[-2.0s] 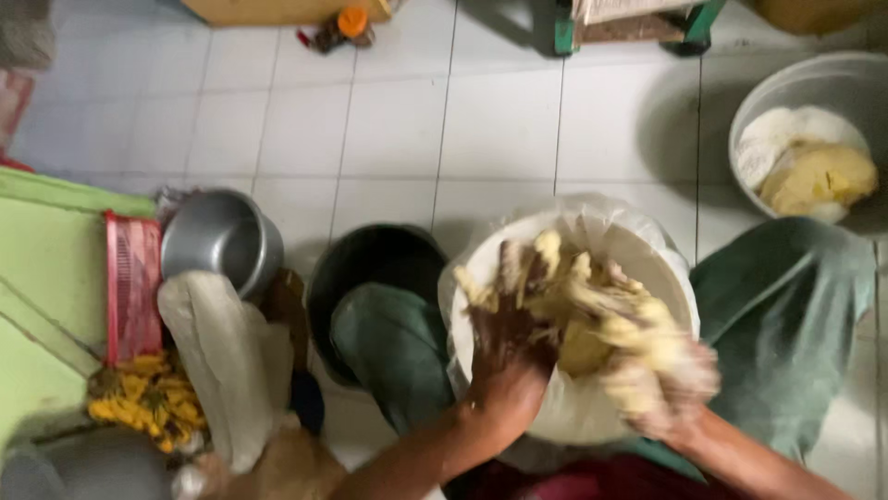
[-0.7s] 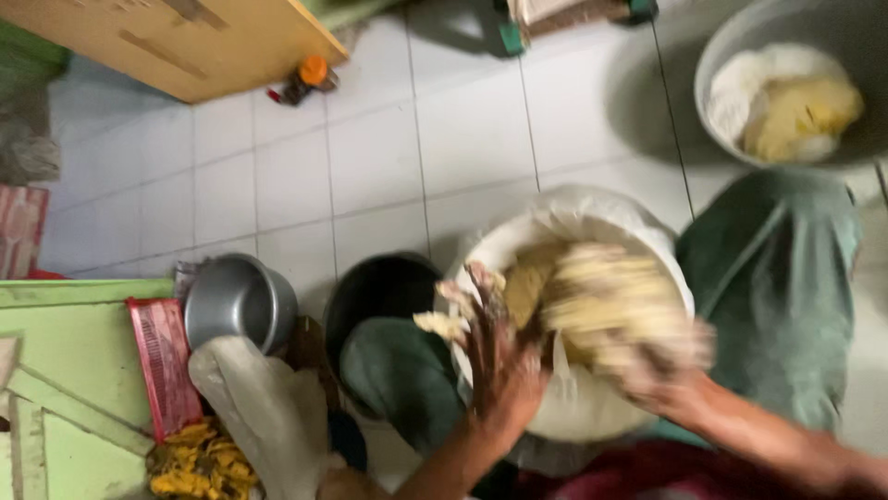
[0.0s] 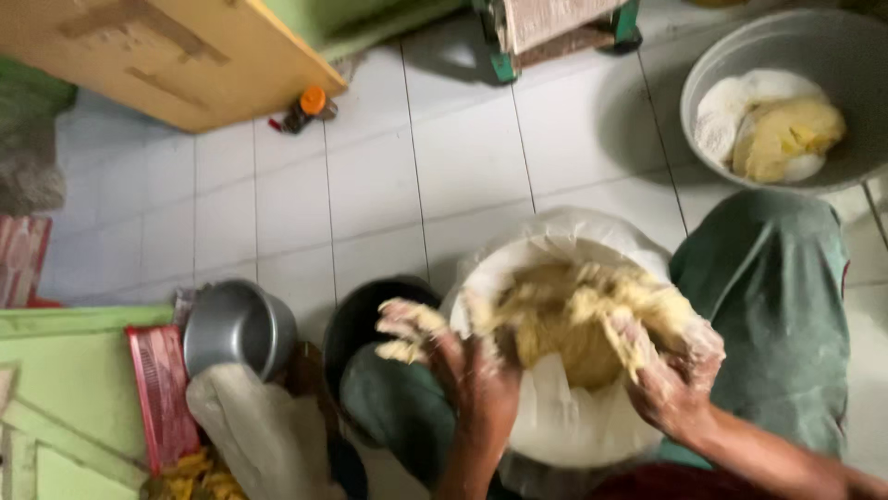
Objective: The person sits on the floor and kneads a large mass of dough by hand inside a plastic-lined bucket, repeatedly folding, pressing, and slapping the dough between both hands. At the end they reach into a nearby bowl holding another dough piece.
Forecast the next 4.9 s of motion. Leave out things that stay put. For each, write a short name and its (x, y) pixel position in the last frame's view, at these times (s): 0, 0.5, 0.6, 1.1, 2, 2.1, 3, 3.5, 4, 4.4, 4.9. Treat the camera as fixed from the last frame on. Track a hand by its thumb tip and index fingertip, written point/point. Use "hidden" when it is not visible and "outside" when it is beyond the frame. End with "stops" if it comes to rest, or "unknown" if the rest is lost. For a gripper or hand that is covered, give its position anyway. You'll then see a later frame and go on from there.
sticky yellow dough lump: (631, 306) (686, 279) (612, 324) (530, 339) (576, 393) (723, 258) (544, 363) (584, 336) (664, 309) (513, 345) (759, 237)
left hand: (529, 340)/(492, 308) (480, 387)/(443, 321) (472, 391)/(451, 327) (478, 379)/(477, 345) (360, 434)/(413, 302) (340, 443)/(393, 313) (388, 446)/(455, 334) (385, 357)/(473, 277) (366, 365)/(423, 256) (371, 396)/(443, 284) (349, 390)/(424, 279)
right hand: (596, 354)/(591, 342) (638, 326)/(641, 291) (579, 359)/(579, 325) (545, 392)/(529, 363) (572, 413)/(554, 384) (658, 329)/(654, 290) (562, 391)/(548, 371) (600, 355)/(592, 334) (585, 369)/(583, 346) (559, 391)/(552, 375) (678, 313)/(701, 266)

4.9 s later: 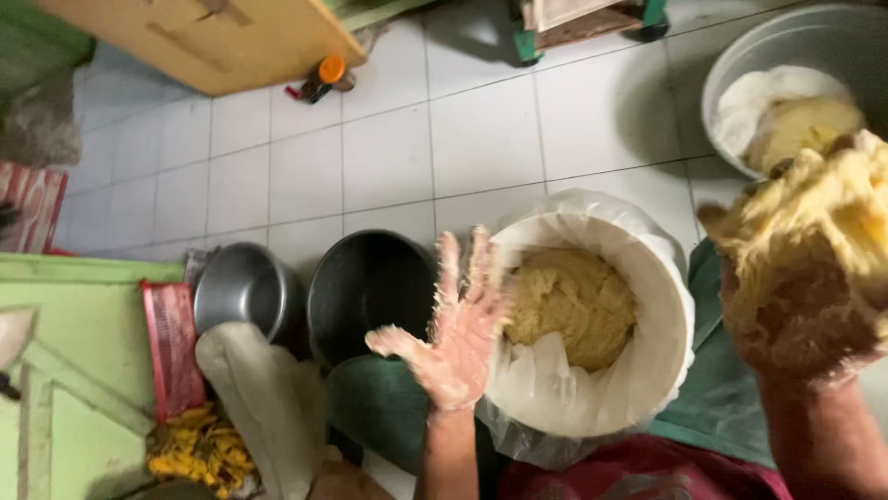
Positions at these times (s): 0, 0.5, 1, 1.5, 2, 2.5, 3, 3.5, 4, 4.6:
sticky yellow dough lump: (812, 215) (619, 288) (620, 313) (624, 297) (576, 318) (467, 342) (461, 355) (473, 286) (524, 311) (624, 354)
left hand: (387, 340)/(461, 242) (399, 366)/(456, 260) (405, 357)/(447, 247) (378, 364)/(404, 257) (341, 355)/(377, 253) (343, 320)/(391, 227) (362, 331)/(406, 241) (356, 347)/(412, 260) (454, 374)/(454, 261) (539, 354)/(461, 252)
right hand: (718, 289)/(746, 243) (584, 343)/(592, 314) (596, 337)/(590, 317) (540, 347)/(528, 323) (584, 339)/(574, 312) (563, 357)/(552, 334) (535, 379)/(523, 367) (547, 323)/(538, 301) (558, 344)/(558, 327) (645, 371)/(646, 345)

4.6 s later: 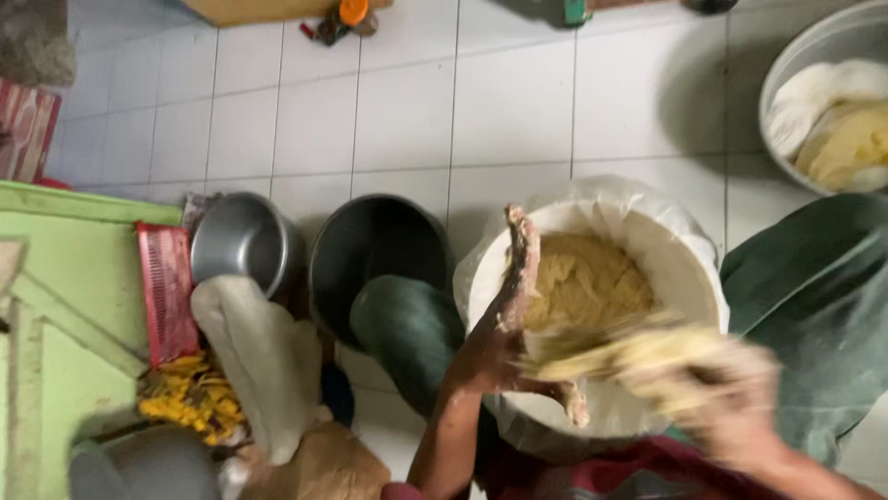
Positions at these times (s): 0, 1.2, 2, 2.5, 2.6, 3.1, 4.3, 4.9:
sticky yellow dough lump: (652, 358) (621, 319) (574, 333) (722, 260) (659, 288) hidden (636, 285) (658, 234)
left hand: (571, 355)/(495, 237) (485, 369)/(497, 235) (423, 362)/(478, 234) (330, 375)/(331, 273) (327, 375)/(327, 277) (376, 354)/(382, 285) (410, 353)/(426, 265) (658, 349)/(633, 267)
right hand: (673, 379)/(677, 351) (628, 361)/(624, 347) (598, 355)/(594, 335) (734, 354)/(737, 322) (705, 359)/(703, 323) (589, 286)/(584, 258) (686, 344)/(644, 290) (742, 327)/(650, 191)

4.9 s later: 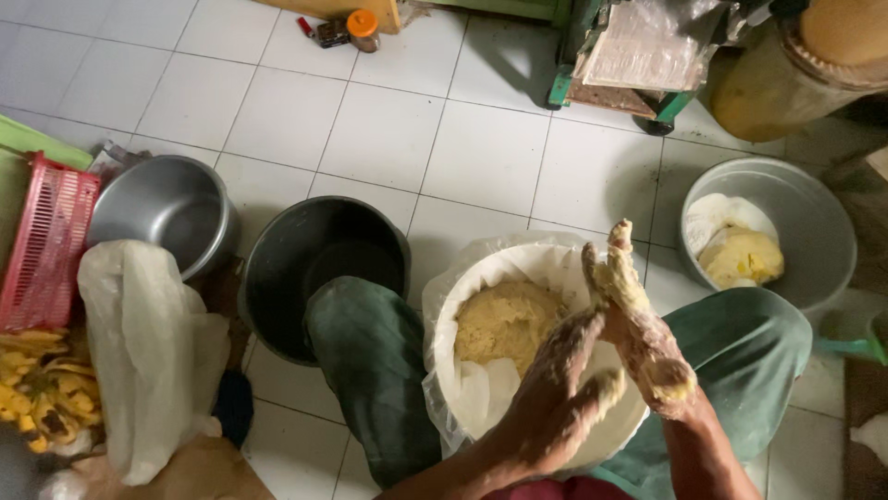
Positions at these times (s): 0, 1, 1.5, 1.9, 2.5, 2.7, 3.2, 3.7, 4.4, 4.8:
sticky yellow dough lump: (624, 285) (665, 256) (648, 283) (606, 370) (620, 318) (628, 322) (609, 298) (613, 301) (611, 261) (633, 301)
left hand: (610, 379)/(590, 311) (657, 455)/(643, 344) (642, 379)/(646, 298) (627, 435)/(629, 336) (670, 444)/(651, 321) (664, 440)/(650, 313) (621, 378)/(611, 272) (626, 409)/(619, 312) (590, 380)/(596, 292) (625, 399)/(636, 310)
right hand: (686, 365)/(615, 251) (773, 315)/(678, 211) (763, 317)/(660, 213) (812, 308)/(721, 193) (774, 298)/(699, 197) (783, 293)/(697, 196) (768, 276)/(672, 191) (713, 253)/(618, 197) (597, 260)/(706, 217) (661, 283)/(681, 202)

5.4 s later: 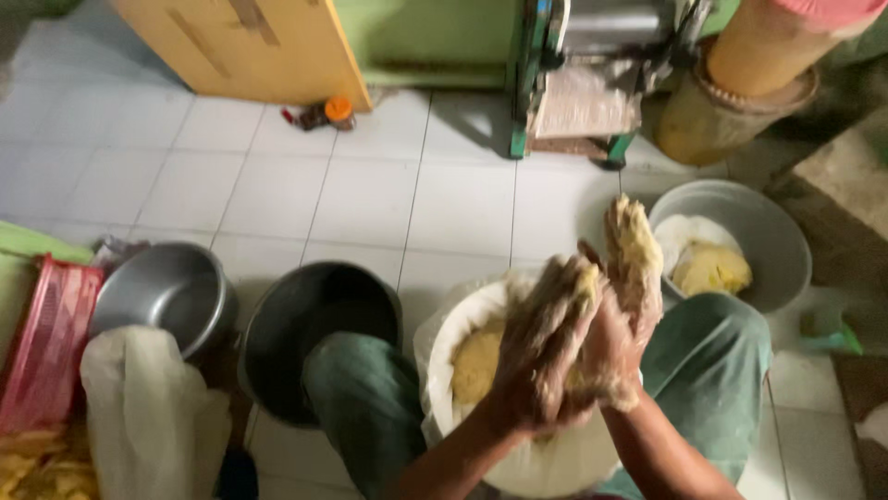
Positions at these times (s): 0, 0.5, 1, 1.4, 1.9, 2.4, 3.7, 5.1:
sticky yellow dough lump: (588, 285) (615, 306) (554, 305) (541, 269) (554, 232) (552, 249) (532, 222) (512, 247)
left hand: (590, 380)/(591, 304) (591, 435)/(607, 353) (572, 414)/(586, 326) (516, 359)/(535, 279) (574, 368)/(536, 257) (557, 406)/(554, 281) (586, 317)/(536, 234) (575, 333)/(537, 239)
right hand: (595, 276)/(632, 218) (675, 296)/(552, 222) (582, 270)/(560, 219) (558, 356)/(542, 278) (526, 278)/(501, 238) (508, 272)/(488, 228) (504, 277)/(480, 241) (511, 268)/(504, 226)

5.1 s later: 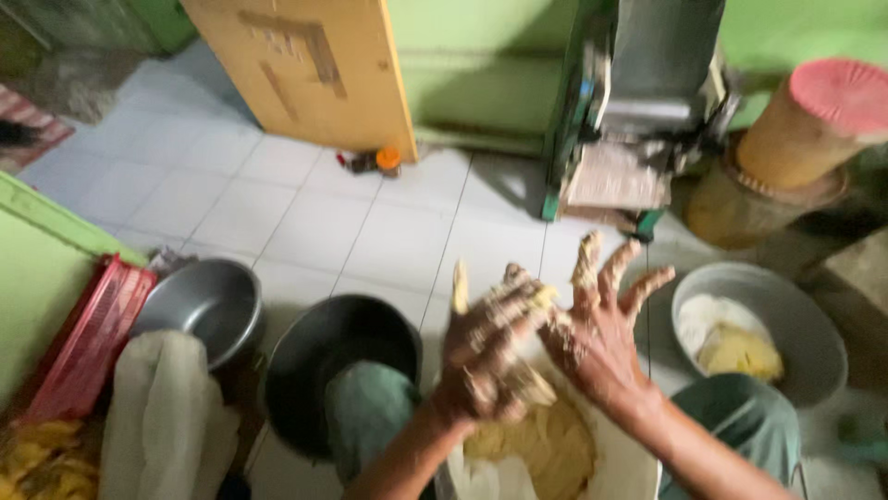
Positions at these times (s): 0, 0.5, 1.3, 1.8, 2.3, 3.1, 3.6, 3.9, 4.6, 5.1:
sticky yellow dough lump: (541, 297) (569, 277) (566, 300) (496, 319) (555, 277) (602, 284) (641, 299) (603, 306) (591, 297) (530, 323)
left hand: (592, 384)/(564, 293) (591, 402)/(581, 300) (591, 383)/(584, 297) (460, 448)/(467, 341) (610, 405)/(575, 298) (607, 447)/(589, 325) (622, 461)/(616, 337) (583, 433)/(586, 314) (542, 443)/(564, 324) (559, 474)/(575, 345)
right hand: (535, 321)/(534, 279) (524, 323)/(509, 272) (538, 336)/(523, 286) (555, 387)/(571, 277) (560, 369)/(580, 286) (752, 362)/(615, 281) (780, 348)/(611, 285) (700, 364)/(629, 302) (580, 342)/(568, 283) (827, 351)/(658, 260)

